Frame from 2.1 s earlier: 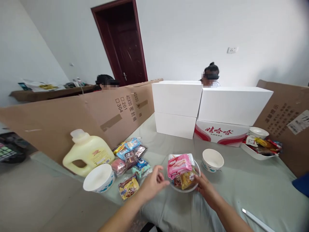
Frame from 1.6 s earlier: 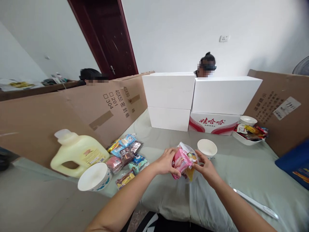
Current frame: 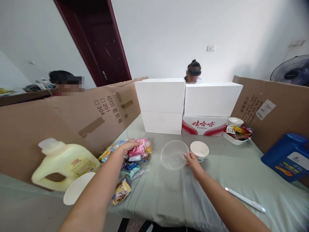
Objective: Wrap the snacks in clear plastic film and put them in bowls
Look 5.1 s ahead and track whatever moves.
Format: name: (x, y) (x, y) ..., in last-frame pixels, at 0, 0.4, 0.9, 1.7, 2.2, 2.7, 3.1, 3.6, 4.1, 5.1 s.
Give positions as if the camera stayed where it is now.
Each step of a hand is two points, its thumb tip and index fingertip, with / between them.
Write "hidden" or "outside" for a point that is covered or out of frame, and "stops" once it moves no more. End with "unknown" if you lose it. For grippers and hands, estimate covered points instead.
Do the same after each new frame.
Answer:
clear plastic bowl: (174, 155) (185, 146) stops
pink wafer packet: (138, 147) (140, 148) (140, 148) (195, 184) (194, 184) (195, 184) (193, 184) (193, 184) (197, 185) (181, 142)
yellow snack packet: (148, 148) (148, 151) (147, 148) (162, 145) stops
white utility knife: (245, 200) (245, 200) (245, 200) (227, 192) (208, 193) (211, 187) (256, 202) stops
clear plastic film sheet: (138, 147) (140, 148) (140, 148) (199, 184) (194, 183) (195, 183) (193, 183) (193, 180) (195, 196) (188, 196)
clear plastic film sheet: (148, 148) (148, 151) (147, 148) (162, 143) stops
left hand: (145, 141)/(140, 140) (142, 145)/(138, 140) (141, 151)/(139, 141) (186, 193)/(188, 183) (193, 194)/(198, 184) (193, 194)/(192, 186) (163, 172)/(161, 168) (177, 190)/(182, 192) (197, 194)/(199, 176) (192, 155)/(194, 152)
right hand: (185, 152)/(185, 152) (193, 145)/(192, 149) (211, 179)/(208, 178) (234, 198)/(226, 193) (213, 199)/(205, 191) (219, 191)/(209, 188) (230, 194)/(225, 191) (213, 197)/(207, 196) (208, 184)/(201, 174) (206, 184)/(201, 175)

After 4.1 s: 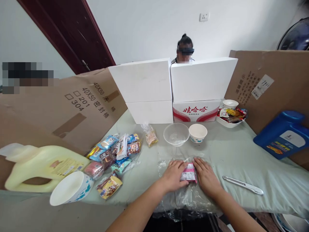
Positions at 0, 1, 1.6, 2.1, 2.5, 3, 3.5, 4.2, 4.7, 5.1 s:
pink wafer packet: (187, 172) (170, 131) (174, 134) stops
left hand: (187, 181)/(189, 163) (181, 144)/(183, 141) (156, 211)/(163, 207) (159, 178)/(161, 181) (163, 169)/(166, 168) (164, 170)/(157, 164) (161, 182)/(160, 173) (160, 177)/(159, 176) (168, 173)/(165, 170) (165, 170)/(167, 161)
right hand: (199, 170)/(192, 161) (197, 170)/(192, 162) (206, 180)/(202, 169) (213, 192)/(208, 186) (213, 178)/(214, 172) (214, 176)/(213, 175) (212, 177)/(211, 172) (210, 180)/(211, 173) (208, 177)/(209, 177) (206, 167)/(204, 165)

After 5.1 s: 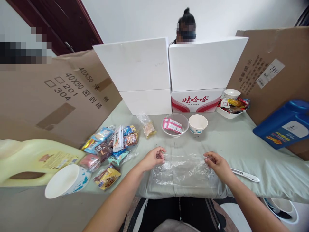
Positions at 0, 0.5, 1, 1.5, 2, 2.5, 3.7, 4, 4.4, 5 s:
clear plastic film sheet: (184, 172) (187, 170) (183, 170) (185, 168) (182, 164) (180, 161) (191, 176) (194, 177) (187, 163) (188, 163)
left hand: (164, 161)/(166, 153) (187, 178)/(189, 161) (160, 190)/(162, 172) (158, 173)/(159, 175) (159, 159)/(160, 159) (158, 155)/(158, 156) (191, 178)/(190, 171) (189, 183)/(195, 179) (182, 179)/(183, 162) (184, 161)/(186, 160)
right hand: (205, 158)/(203, 156) (197, 166)/(194, 155) (200, 197)/(195, 175) (215, 178)/(212, 179) (205, 168)/(203, 162) (201, 155)/(201, 155) (215, 198)/(207, 191) (214, 202)/(207, 203) (186, 153)/(184, 153) (195, 163)/(193, 154)

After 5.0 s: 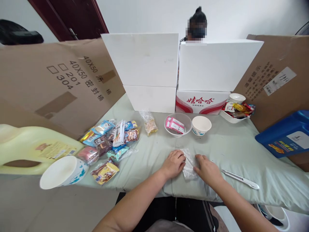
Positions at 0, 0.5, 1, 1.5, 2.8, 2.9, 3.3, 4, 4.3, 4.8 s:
yellow snack packet: (150, 125) (150, 125) (150, 125) (150, 125) (150, 125) (150, 125) (150, 125) (156, 134) (171, 161) (178, 169)
white utility knife: (240, 179) (240, 179) (240, 179) (240, 179) (240, 179) (240, 179) (240, 179) (233, 177) (223, 170) (191, 168)
clear plastic film sheet: (189, 164) (191, 167) (188, 173) (185, 161) (201, 117) (198, 123) hidden hidden hidden hidden
clear plastic film sheet: (149, 122) (149, 122) (149, 122) (149, 122) (149, 122) (149, 122) (149, 122) (156, 133) (171, 159) (179, 168)
left hand: (184, 162)/(186, 161) (186, 165)/(190, 160) (184, 170)/(192, 162) (182, 163)/(188, 154) (178, 159)/(183, 157) (178, 159)/(183, 157) (169, 151)/(173, 147) (157, 133)/(157, 129) (174, 171)/(170, 151) (183, 181)/(180, 170)
right hand: (196, 165)/(194, 155) (196, 202)/(188, 188) (192, 186)/(189, 185) (188, 157)/(189, 159) (205, 122)/(203, 122) (198, 124)/(199, 123) (196, 126)/(196, 125) (230, 179)/(227, 171) (223, 173)/(217, 166) (194, 172)/(187, 163)

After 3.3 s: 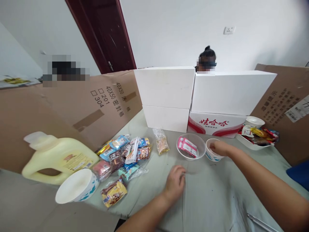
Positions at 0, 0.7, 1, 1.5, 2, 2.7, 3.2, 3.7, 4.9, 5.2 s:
yellow snack packet: (162, 144) (168, 154) (184, 189) (194, 202) (197, 203) (195, 200) (198, 201) (199, 199) (193, 153) (192, 151)
white utility knife: (263, 225) (268, 228) (252, 215) (211, 205) (240, 218) outside stops
clear plastic film sheet: (161, 142) (168, 153) (183, 186) (193, 200) (194, 199) (194, 199) (189, 202) (193, 209) (183, 204) (183, 205)
left hand: (182, 175)/(186, 172) (170, 153)/(169, 149) (186, 203)/(182, 175) (199, 220)/(195, 204) (180, 187)/(181, 187) (175, 193)/(180, 194) (190, 221)/(193, 223) (190, 206)/(198, 202) (186, 152)/(188, 149) (194, 147)/(192, 143)
right hand: (211, 149)/(210, 148) (261, 230)/(255, 215) (250, 218)/(241, 206) (213, 210)/(203, 196) (242, 217)/(234, 210) (222, 211)/(215, 208) (216, 208)/(208, 197) (211, 228)/(208, 217) (193, 215)/(193, 185) (193, 215)/(193, 186)

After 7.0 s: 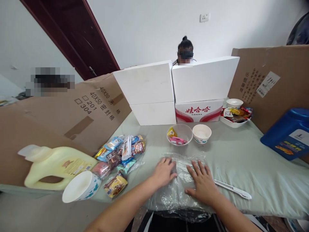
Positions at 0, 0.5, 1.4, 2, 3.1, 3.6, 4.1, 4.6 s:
clear plastic film sheet: (179, 186) (183, 191) (180, 184) (180, 178) (185, 178) (181, 185) (182, 177) (184, 174)
left hand: (176, 172)/(175, 165) (179, 187)/(179, 163) (154, 179)/(156, 180) (161, 168)/(162, 164) (172, 182)/(172, 165) (153, 198)/(160, 198) (159, 168)/(162, 168) (173, 176)/(175, 169)
right hand: (186, 191)/(188, 167) (187, 173)/(192, 156) (210, 187)/(208, 186) (200, 170)/(200, 163) (198, 206)/(190, 182) (210, 206)/(206, 207) (205, 174)/(204, 175) (193, 179)/(193, 170)

